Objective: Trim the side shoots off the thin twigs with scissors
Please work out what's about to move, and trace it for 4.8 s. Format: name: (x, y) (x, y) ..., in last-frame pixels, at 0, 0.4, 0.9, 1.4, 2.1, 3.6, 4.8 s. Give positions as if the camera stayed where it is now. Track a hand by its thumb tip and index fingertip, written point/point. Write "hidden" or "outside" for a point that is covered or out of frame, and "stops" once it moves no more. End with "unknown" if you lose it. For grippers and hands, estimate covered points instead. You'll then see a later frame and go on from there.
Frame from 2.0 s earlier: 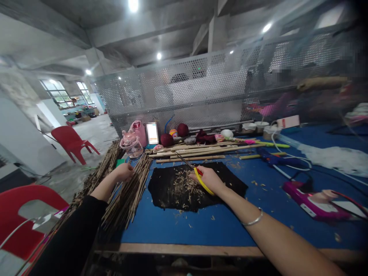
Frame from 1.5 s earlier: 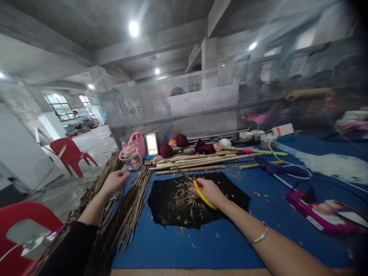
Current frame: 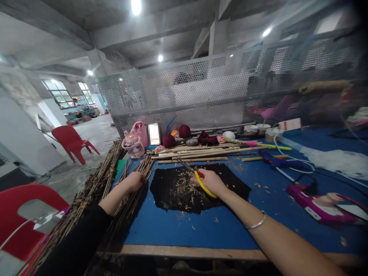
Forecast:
yellow-handled scissors: (197, 175) (196, 175) (197, 174) (202, 169) (215, 159) (224, 158) (202, 170)
thin brown twig: hidden (146, 198) (148, 188) (170, 178) (205, 163) (218, 165) (194, 194)
left hand: (142, 184)/(144, 185) (148, 187)/(146, 187) (147, 174)/(145, 181) unknown
right hand: (193, 179)/(200, 181) (192, 179)/(199, 180) (192, 178)/(199, 179) (196, 172)/(203, 174) (205, 168)/(208, 166) (216, 167)/(219, 166) (195, 178)/(200, 178)

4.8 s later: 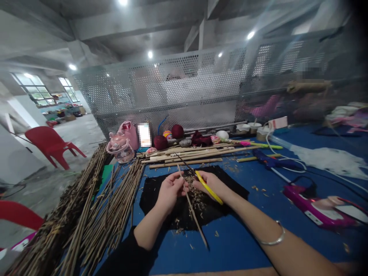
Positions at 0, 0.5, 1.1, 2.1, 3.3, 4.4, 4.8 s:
yellow-handled scissors: (198, 176) (196, 182) (195, 185) (197, 184) (196, 182) (195, 182) (196, 186)
thin brown twig: (191, 205) (197, 210) (197, 209) (196, 210) stops
left hand: (184, 177)/(183, 175) (190, 185)/(186, 184) (188, 184)/(185, 185) (187, 184)/(185, 184) (185, 184)/(187, 182) (188, 185)/(192, 187) (189, 185)/(193, 188)
right hand: (191, 186)/(197, 185) (190, 194)/(194, 188) (187, 196)/(192, 190) (190, 191)/(195, 188) (188, 191)/(193, 187) (186, 190)/(192, 190) (189, 196)/(191, 195)

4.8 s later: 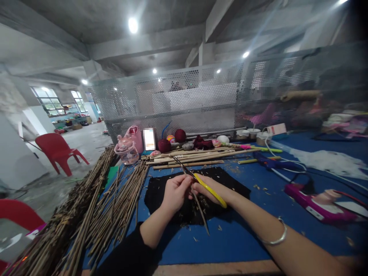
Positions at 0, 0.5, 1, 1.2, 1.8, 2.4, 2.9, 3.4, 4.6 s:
left hand: (192, 177)/(196, 181) (192, 178)/(196, 183) (189, 177)/(194, 180) (190, 177)/(194, 181) (188, 175)/(189, 177) (190, 176)/(189, 182) (192, 177)/(191, 182) (190, 177)/(191, 182) (193, 180)/(196, 186)
right hand: (192, 187)/(194, 189) (192, 185)/(194, 191) (191, 187)/(194, 188) (191, 188)/(195, 190) (189, 186)/(193, 188) (189, 183)/(194, 187) (192, 187)/(193, 186) (191, 185)/(193, 190) (186, 189)/(193, 181)

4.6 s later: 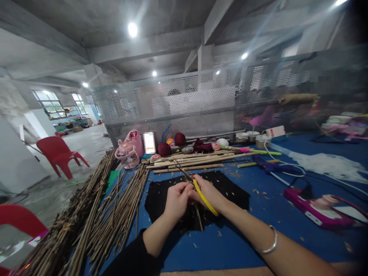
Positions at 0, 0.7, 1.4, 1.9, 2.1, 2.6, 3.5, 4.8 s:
right hand: (186, 194)/(192, 186) (190, 196)/(193, 190) (192, 192)/(195, 194) (189, 195)/(196, 192) (189, 191)/(196, 192) (190, 194)/(195, 190) (190, 192)/(195, 192) (191, 194)/(194, 185)

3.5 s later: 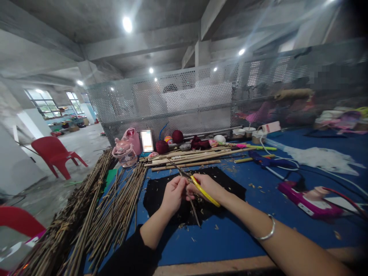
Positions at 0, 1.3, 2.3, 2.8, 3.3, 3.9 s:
right hand: (188, 188)/(193, 189) (189, 191)/(192, 181) (186, 193)/(192, 183) (187, 193)/(190, 182) (186, 196)/(191, 182) (186, 193)/(193, 184)

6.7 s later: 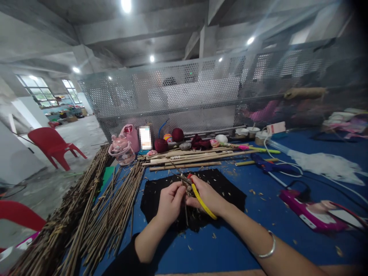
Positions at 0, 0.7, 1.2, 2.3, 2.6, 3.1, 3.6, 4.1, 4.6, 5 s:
yellow-handled scissors: (193, 187) (194, 188) (200, 180) (200, 172) (211, 167) (207, 168) (205, 174) (193, 186) stops
thin brown twig: (186, 202) (180, 205) (162, 182) (154, 183) (163, 182) (166, 181) (170, 198) (181, 202) (186, 202) (188, 200)
black cloth mat: (190, 202) (190, 202) (187, 202) (183, 197) (184, 196) (185, 197) stops
left hand: (185, 187)/(189, 187) (183, 187)/(188, 190) (167, 179)/(166, 185) (161, 170)/(161, 173) (168, 184)/(168, 183) (166, 182)/(171, 183) (173, 176)/(174, 184) (180, 178)/(182, 185) (186, 184)/(189, 181) (187, 185)/(189, 181)
right hand: (185, 203)/(190, 187) (185, 200)/(190, 191) (196, 193)/(198, 180) (205, 177)/(201, 168) (206, 171)/(209, 165) (203, 174)/(205, 167) (197, 176)/(200, 175) (187, 195)/(189, 184) stops

